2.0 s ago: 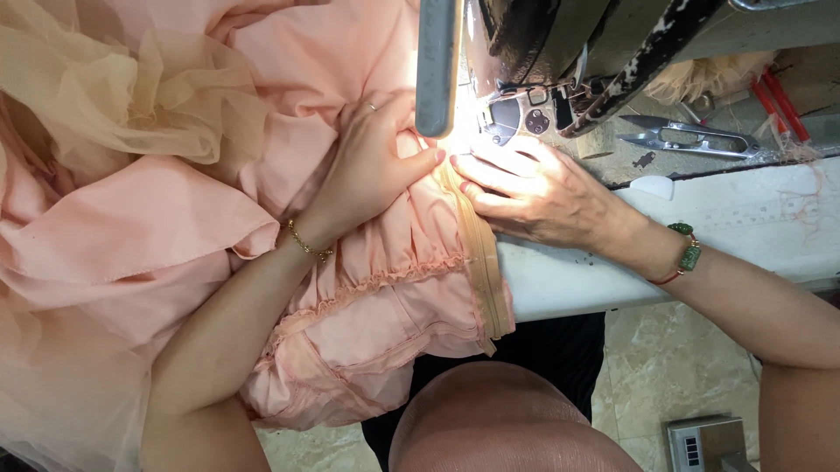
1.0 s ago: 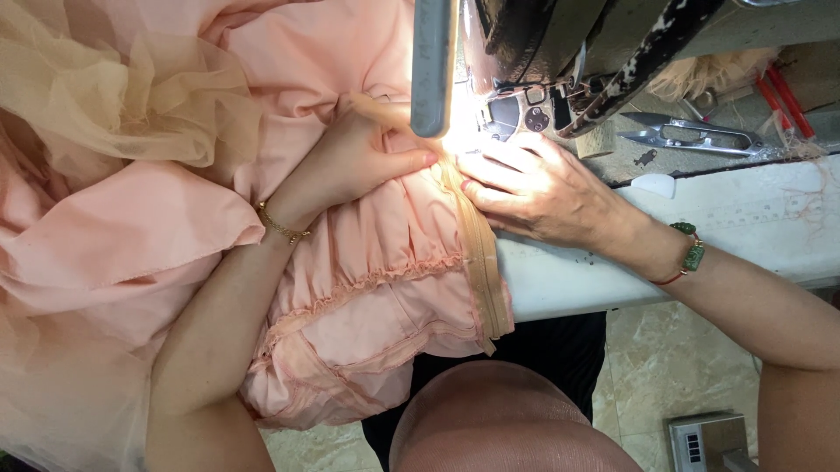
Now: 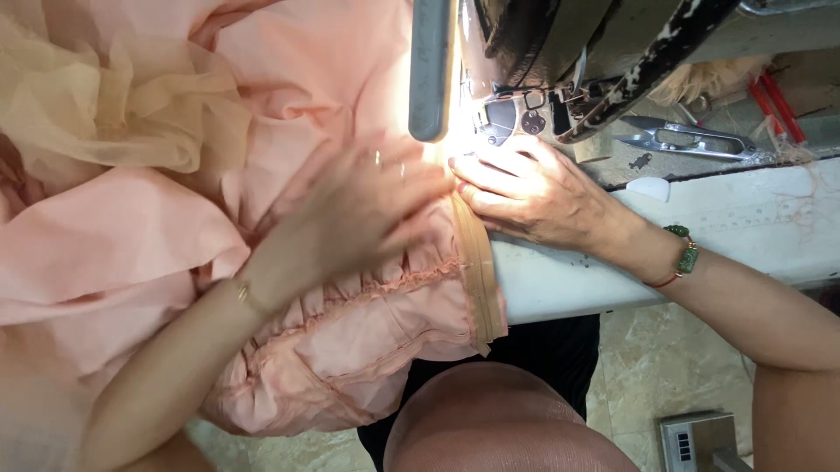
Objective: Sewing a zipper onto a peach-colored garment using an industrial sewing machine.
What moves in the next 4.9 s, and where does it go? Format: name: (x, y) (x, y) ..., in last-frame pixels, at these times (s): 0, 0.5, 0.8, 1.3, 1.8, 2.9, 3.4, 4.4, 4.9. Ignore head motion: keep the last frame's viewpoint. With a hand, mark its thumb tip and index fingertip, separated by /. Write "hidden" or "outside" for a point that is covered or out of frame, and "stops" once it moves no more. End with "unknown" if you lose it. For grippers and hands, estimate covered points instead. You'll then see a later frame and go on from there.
left hand: (442, 221)/(444, 168) (451, 257)/(448, 177) (452, 243)/(448, 163) (451, 230)/(449, 150) (452, 224)/(450, 148) (455, 233)/(451, 166) (452, 227)/(447, 161) (450, 224)/(449, 167) (452, 220)/(450, 172)
right hand: (477, 223)/(465, 191) (481, 220)/(467, 187) (490, 170)/(511, 130) (498, 177)/(505, 162) (497, 169)/(477, 143) (501, 166)/(483, 147) (498, 164)/(479, 140) (544, 141)/(547, 141) (536, 142)/(533, 133)

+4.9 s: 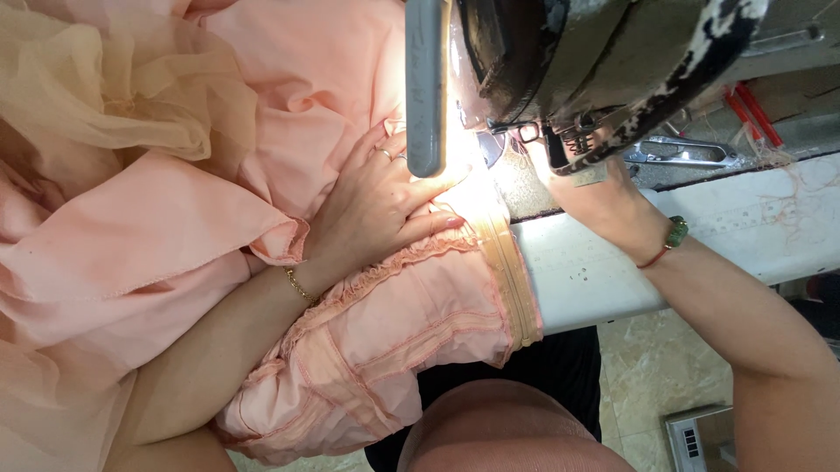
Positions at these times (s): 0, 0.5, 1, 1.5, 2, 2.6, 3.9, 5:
peach dress with tulle and zipper: (278, 214) (280, 217) (279, 219) (276, 224) (274, 252) (268, 282) (256, 269) (261, 254)
left hand: (461, 223)/(456, 175) (463, 227)/(459, 176) (462, 231)/(455, 182) (464, 228)/(460, 179) (466, 317)/(474, 257) (500, 399)/(473, 281) (454, 229)/(404, 194) (434, 193)/(428, 177)
right hand: (536, 143)/(533, 134) outside/(835, 166) (829, 202)/(836, 196) (839, 191)/(824, 196) (519, 334)/(532, 317) (495, 381)/(484, 362) (463, 205)/(462, 191) (476, 167)/(484, 162)

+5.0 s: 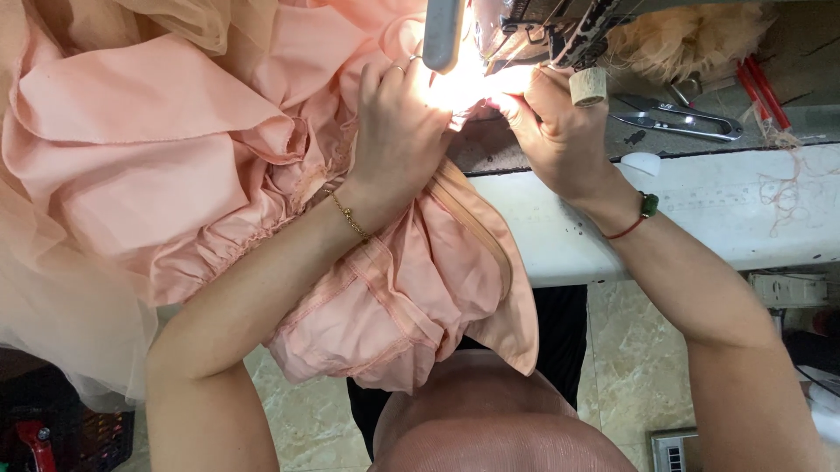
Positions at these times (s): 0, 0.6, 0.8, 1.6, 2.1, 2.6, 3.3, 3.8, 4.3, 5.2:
peach dress with tulle and zipper: (282, 155) (281, 170) (284, 177) (292, 175) (295, 178) (296, 179) stops
left hand: (453, 124)/(449, 106) (478, 241)/(454, 198) (487, 284)/(472, 205) (474, 265)/(482, 184) (468, 263)/(477, 187) (467, 262)/(474, 194) (467, 260)/(472, 198) (468, 257)/(474, 197) (466, 254)/(473, 201) (467, 232)/(471, 212)
right hand: (497, 96)/(505, 89) (502, 195)/(497, 181) (511, 208)/(500, 187) (515, 227)/(499, 204) (525, 215)/(511, 195) (524, 192)/(513, 173) (520, 220)/(501, 199) (516, 237)/(487, 212) (526, 216)/(513, 197) (518, 227)/(505, 204)

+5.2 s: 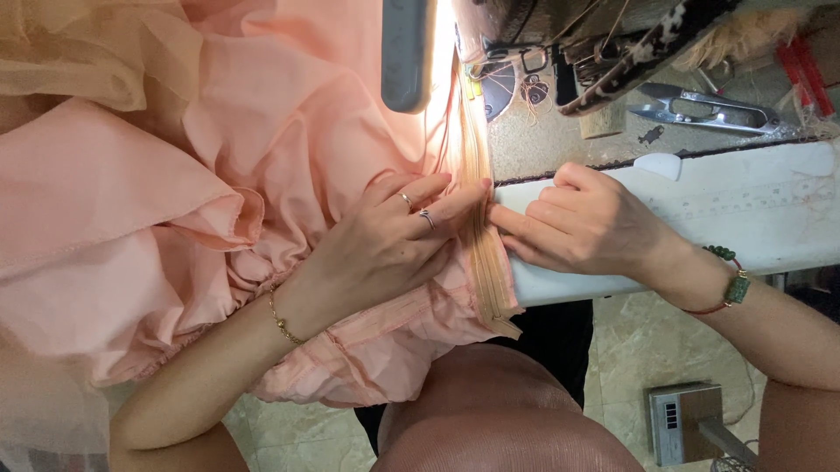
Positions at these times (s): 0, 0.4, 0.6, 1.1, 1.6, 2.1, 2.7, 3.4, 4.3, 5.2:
left hand: (449, 245)/(452, 223) (453, 242)/(462, 213) (456, 228)/(456, 208) (446, 226)/(459, 206) (442, 224)/(444, 207) (442, 220)/(453, 208) (444, 238)/(467, 211) (461, 261)/(469, 212) (457, 261)/(464, 214) (460, 280)/(468, 189)
right hand: (506, 233)/(491, 211) (514, 254)/(489, 207) (513, 264)/(481, 211) (523, 222)/(479, 205) (509, 230)/(486, 215) (503, 235)/(494, 218) (516, 237)/(491, 215) (527, 239)/(485, 220) (520, 236)/(492, 226) (513, 233)/(498, 233)

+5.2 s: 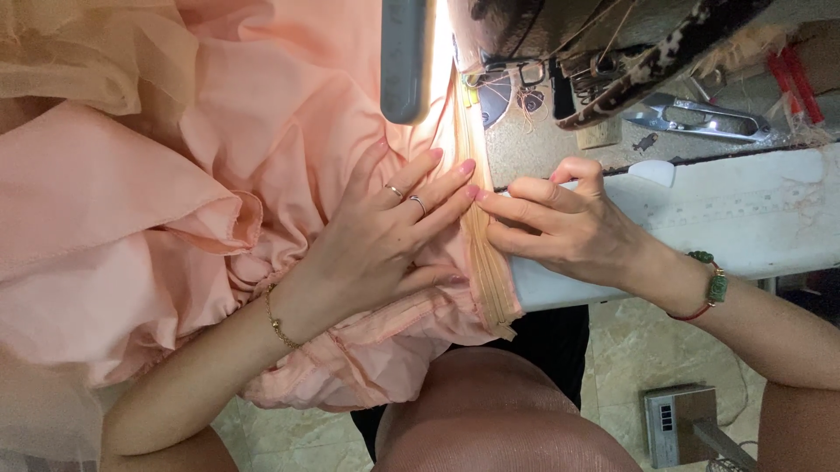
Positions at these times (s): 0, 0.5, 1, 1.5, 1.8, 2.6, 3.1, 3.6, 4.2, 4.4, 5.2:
peach dress with tulle and zipper: (252, 211) (249, 210) (249, 204) (247, 205) (247, 205) (245, 196) (238, 177) (236, 163) stops
left hand: (460, 279)/(468, 187) (458, 269)/(472, 204) (460, 264)/(479, 194) (462, 269)/(482, 195) (461, 273)/(481, 199) (461, 266)/(479, 187) (461, 236)/(473, 153) (459, 212)/(476, 122) (461, 209)/(468, 138) (462, 204)/(469, 130) (466, 206)/(472, 110)
right hand: (513, 231)/(498, 232) (519, 240)/(496, 230) (509, 234)/(497, 220) (502, 177)/(482, 136) (503, 191)/(483, 134) (502, 204)/(479, 150) (501, 186)/(483, 137) (511, 161)/(501, 109) (544, 156)/(499, 153) (540, 158)/(506, 147) (524, 171)/(503, 154)

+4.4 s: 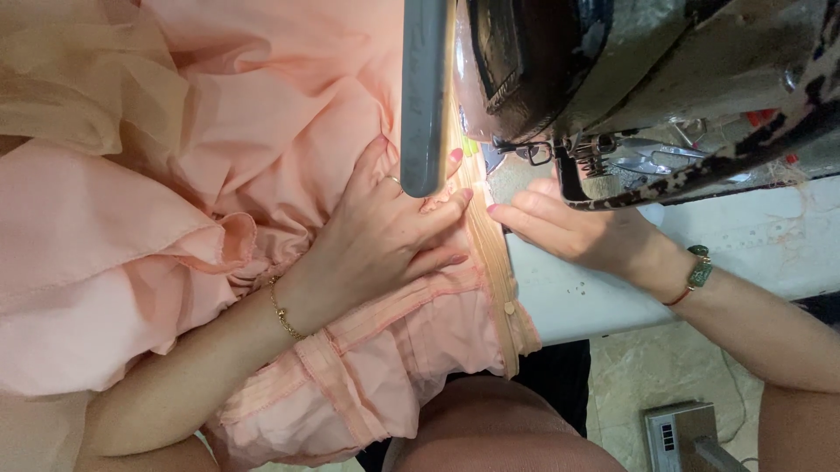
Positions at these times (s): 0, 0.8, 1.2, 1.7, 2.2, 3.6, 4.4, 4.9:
peach dress with tulle and zipper: (253, 231) (255, 231) (255, 231) (252, 222) (254, 224) (270, 238) stops
left hand: (462, 259)/(466, 193) (466, 260)/(468, 176) (465, 260)/(469, 175) (463, 240)/(454, 174) (460, 228)/(450, 164) (482, 281)/(495, 221) (403, 200)/(425, 189) (404, 174)/(416, 142)
right hand: (531, 212)/(499, 204) (517, 224)/(497, 211) (524, 228)/(501, 219) (520, 204)/(495, 193) (514, 216)/(500, 196) (519, 262)/(515, 250) (520, 213)/(505, 187) (477, 164)/(474, 151)

